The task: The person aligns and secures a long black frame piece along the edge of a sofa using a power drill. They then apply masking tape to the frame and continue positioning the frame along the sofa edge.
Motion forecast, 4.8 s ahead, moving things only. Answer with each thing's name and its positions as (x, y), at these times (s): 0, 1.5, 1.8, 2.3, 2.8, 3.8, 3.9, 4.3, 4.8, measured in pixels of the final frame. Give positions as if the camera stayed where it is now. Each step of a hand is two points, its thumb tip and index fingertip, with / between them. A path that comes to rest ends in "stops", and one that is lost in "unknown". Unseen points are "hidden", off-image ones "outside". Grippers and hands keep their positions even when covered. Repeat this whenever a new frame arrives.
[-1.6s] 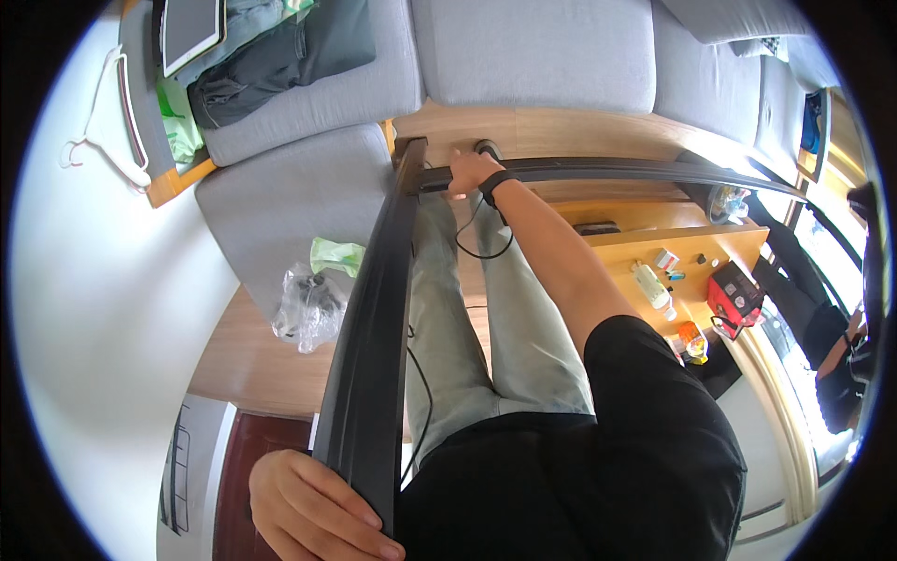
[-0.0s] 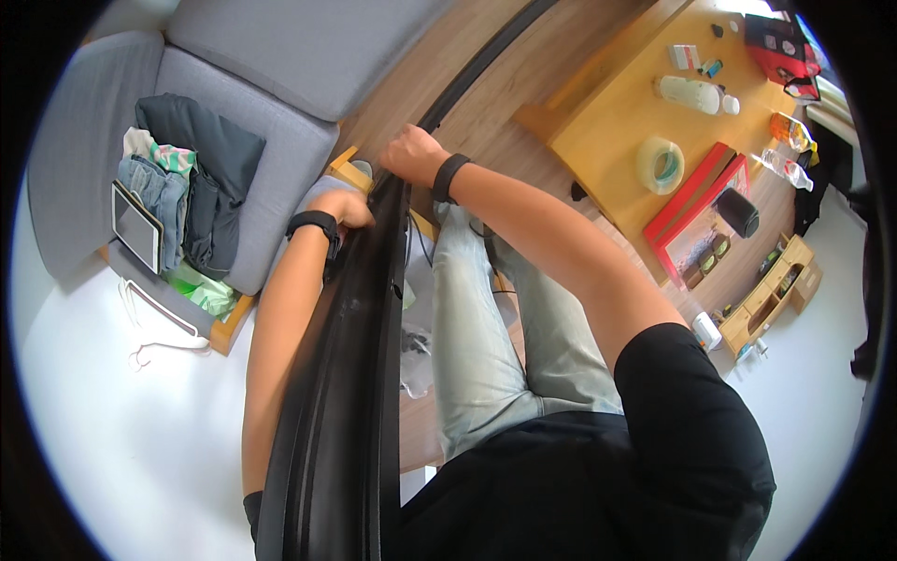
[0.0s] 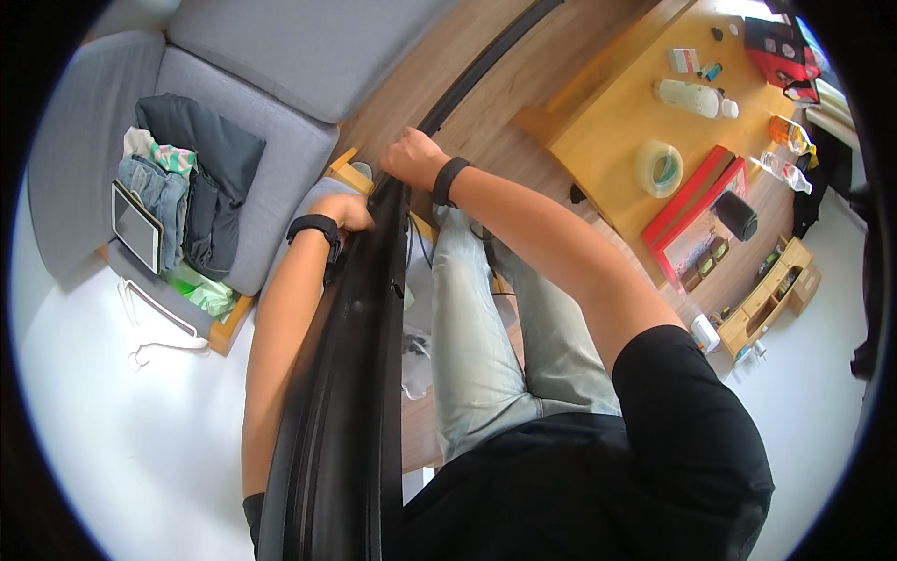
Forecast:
black metal frame post: (353, 365) (378, 395) (377, 391) (362, 397) (373, 403) (372, 401) (370, 399) (355, 398) (353, 388)
long black metal rail: (502, 45) outside outside outside outside outside outside outside outside
left hand: (369, 227)/(358, 229) (359, 263)/(390, 267) (377, 257)/(383, 273) (364, 256)/(356, 254) (354, 253)/(360, 254) (345, 251)/(353, 268) (344, 248)/(352, 270) (338, 255)/(345, 284) (329, 246)/(341, 266)

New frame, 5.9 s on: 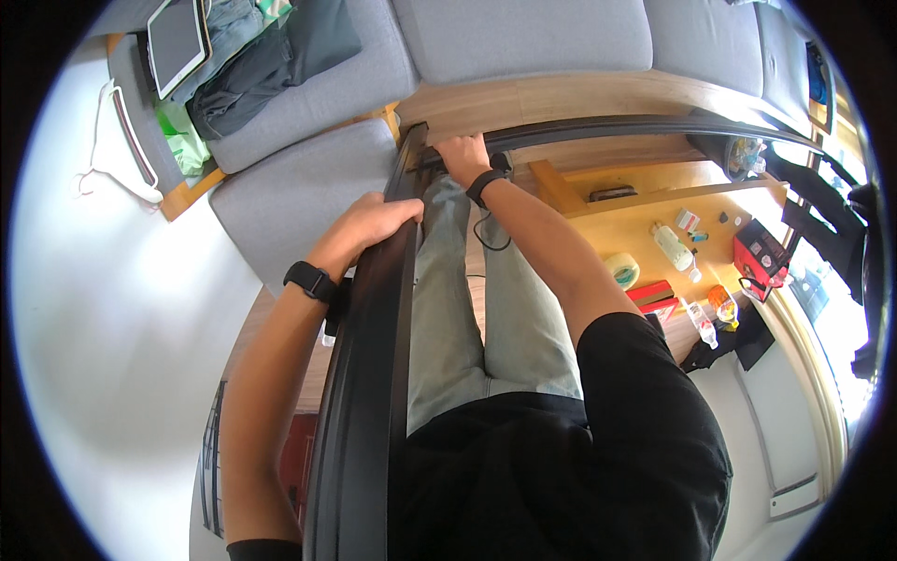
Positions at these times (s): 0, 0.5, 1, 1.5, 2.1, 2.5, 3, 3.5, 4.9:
black metal frame post: (373, 337) (344, 320) (332, 313) (343, 318) (343, 320) (349, 320) (342, 299) (348, 305) (337, 299)
long black metal rail: (652, 125) (656, 109) (654, 108) (653, 107) (649, 109) (646, 109) (650, 108) (646, 109) (640, 106)
left hand: (415, 212)/(402, 228) (407, 188)/(393, 205) (404, 182)/(389, 203) (407, 185)/(391, 205) (381, 181)/(384, 176) (389, 170)/(385, 152) (412, 170)/(405, 141) (412, 166)/(405, 147) (407, 167)/(401, 155)
right hand: (448, 153)/(446, 155) (443, 132)/(439, 134) stops

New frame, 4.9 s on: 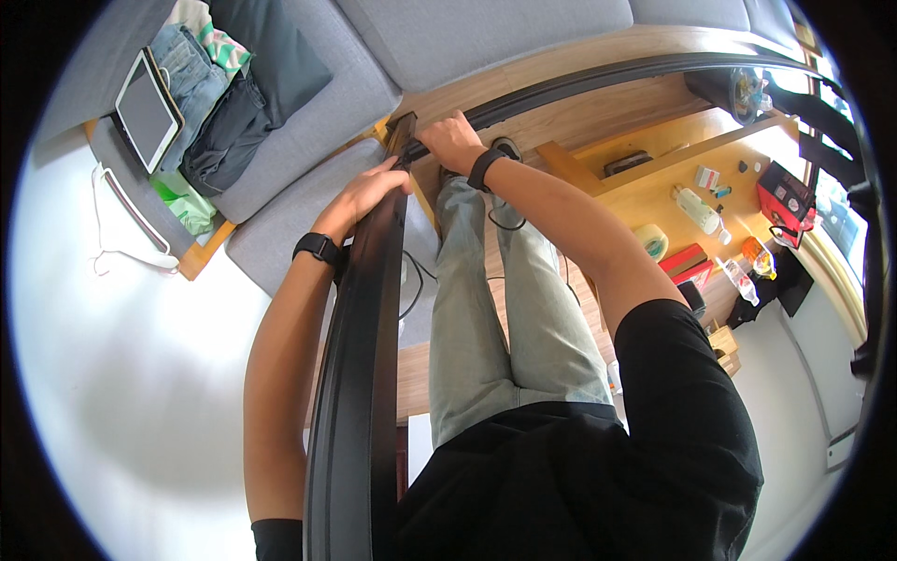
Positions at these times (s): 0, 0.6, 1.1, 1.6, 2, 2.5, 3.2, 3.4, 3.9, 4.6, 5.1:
black metal frame post: (363, 330) (360, 326) (339, 310) (341, 321) (394, 328) (406, 332) (382, 371) (380, 367) (399, 337) (407, 363) (403, 359)
left hand: (404, 187)/(398, 173) (404, 184)/(402, 179) (397, 184)/(397, 171) (397, 182)/(400, 191) (413, 184)/(405, 174) (412, 171)/(386, 160) (397, 250)/(384, 238) (390, 245)/(383, 225) (386, 261)/(349, 239) (385, 266)/(376, 242) (389, 279)/(359, 249)
right hand: (432, 143)/(434, 147) (436, 146)/(428, 139) (603, 216)/(611, 205) (497, 169)/(490, 164) (417, 127)/(432, 125) (429, 135)/(433, 136) (418, 135)/(430, 129) (417, 135)/(430, 131) (416, 136)/(440, 137) (425, 145)/(441, 144) (427, 137)/(427, 142)

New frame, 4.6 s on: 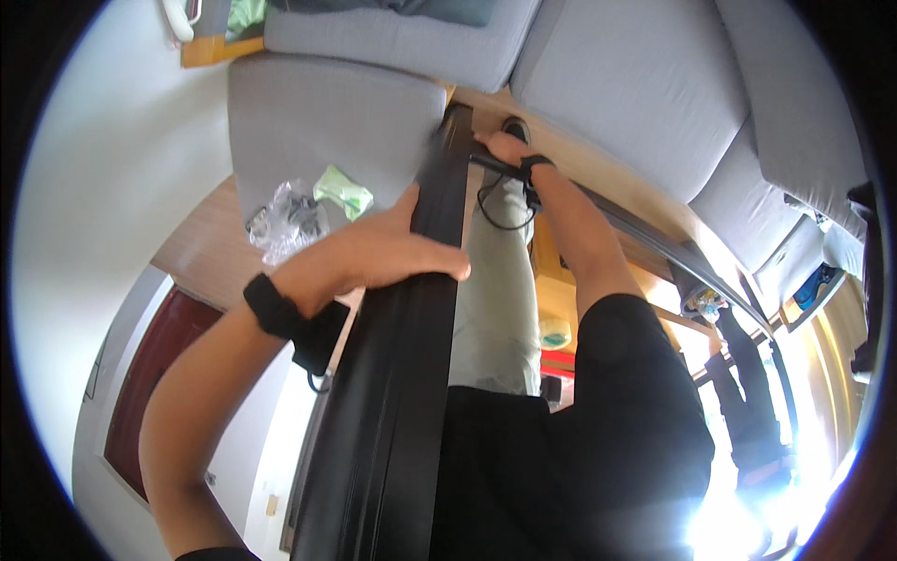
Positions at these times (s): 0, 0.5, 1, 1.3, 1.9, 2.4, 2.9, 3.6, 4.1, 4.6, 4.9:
black metal frame post: (399, 337) (397, 330) (394, 324) (390, 323) (388, 327) (390, 340) (387, 330) (394, 331) (397, 330) (390, 318) (381, 330)
left hand: (468, 268)/(423, 207) (457, 275)/(402, 197) (470, 245)/(425, 183) (470, 241)/(432, 195) (467, 241)/(433, 202) (472, 245)/(435, 201) (469, 241)/(442, 203) (383, 483)/(319, 308) (356, 539)/(334, 408) (355, 556)/(356, 381) outside/(365, 377)
right hand: (478, 135)/(484, 142) (487, 134)/(479, 133) (486, 134)/(482, 138) (485, 136)/(481, 135) (486, 136)/(489, 140) (493, 133)/(494, 137) (489, 135)/(490, 141) (486, 136)/(486, 141) (483, 142)/(483, 149) (495, 143)/(493, 145) (492, 137)/(495, 140)

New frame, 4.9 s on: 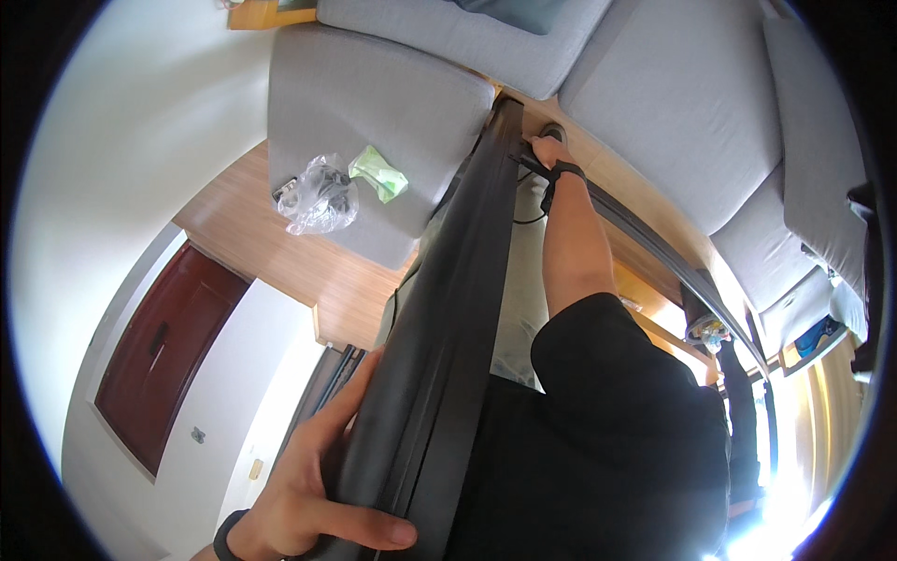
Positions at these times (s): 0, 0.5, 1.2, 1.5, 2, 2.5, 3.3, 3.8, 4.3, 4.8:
black metal frame post: (443, 330) (434, 341) (432, 344) (431, 332) (434, 332) (435, 340) (401, 376) (365, 403) (403, 376) (441, 234)
left hand: (408, 543)/(411, 368) (407, 544)/(406, 364) (401, 530)/(392, 357) (394, 513)/(381, 352) (376, 514)/(373, 359) (378, 495)/(384, 383) (321, 446)/(371, 403) (286, 382)/(337, 385) (375, 237)/(384, 189) (448, 250)/(446, 214)
right hand: (532, 141)/(534, 144) (534, 136)/(541, 139) (532, 141)/(538, 148) (529, 142)/(532, 151) (516, 137)/(522, 148) (515, 127)/(531, 118) (564, 228)/(606, 201) (431, 345)/(478, 342) (445, 336)/(471, 354) (569, 328)/(594, 328)

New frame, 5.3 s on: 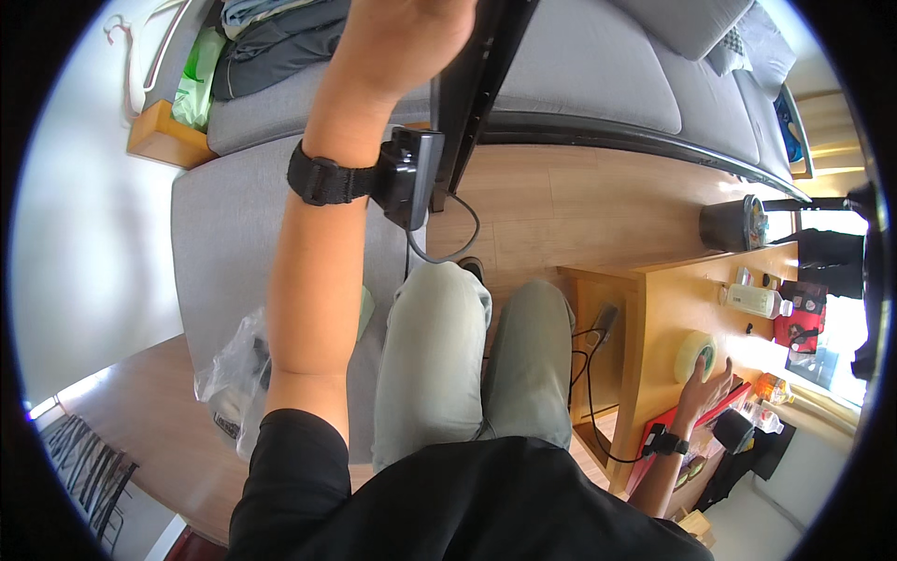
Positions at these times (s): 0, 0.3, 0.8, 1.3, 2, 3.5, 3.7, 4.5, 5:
black metal frame post: (484, 49) (472, 69) (473, 92) (461, 77) (485, 82) (477, 86) (474, 97) (468, 80) (458, 94)
roll of yellowish tape: (694, 356) (698, 357) (689, 322) (522, 199) (510, 239) (526, 158) (519, 203) (516, 231) (521, 189)
left hand: outside outside outside/(444, 4) outside (486, 16)/(474, 1) outside (490, 10)/outside outside outside
right hand: (707, 359)/(729, 359) (687, 368)/(702, 367) (697, 329)/(699, 321) (534, 203)/(530, 199) (507, 242)/(510, 229) (526, 183)/(523, 176) (520, 209)/(521, 200) (513, 246)/(519, 233) (528, 198)/(526, 178)

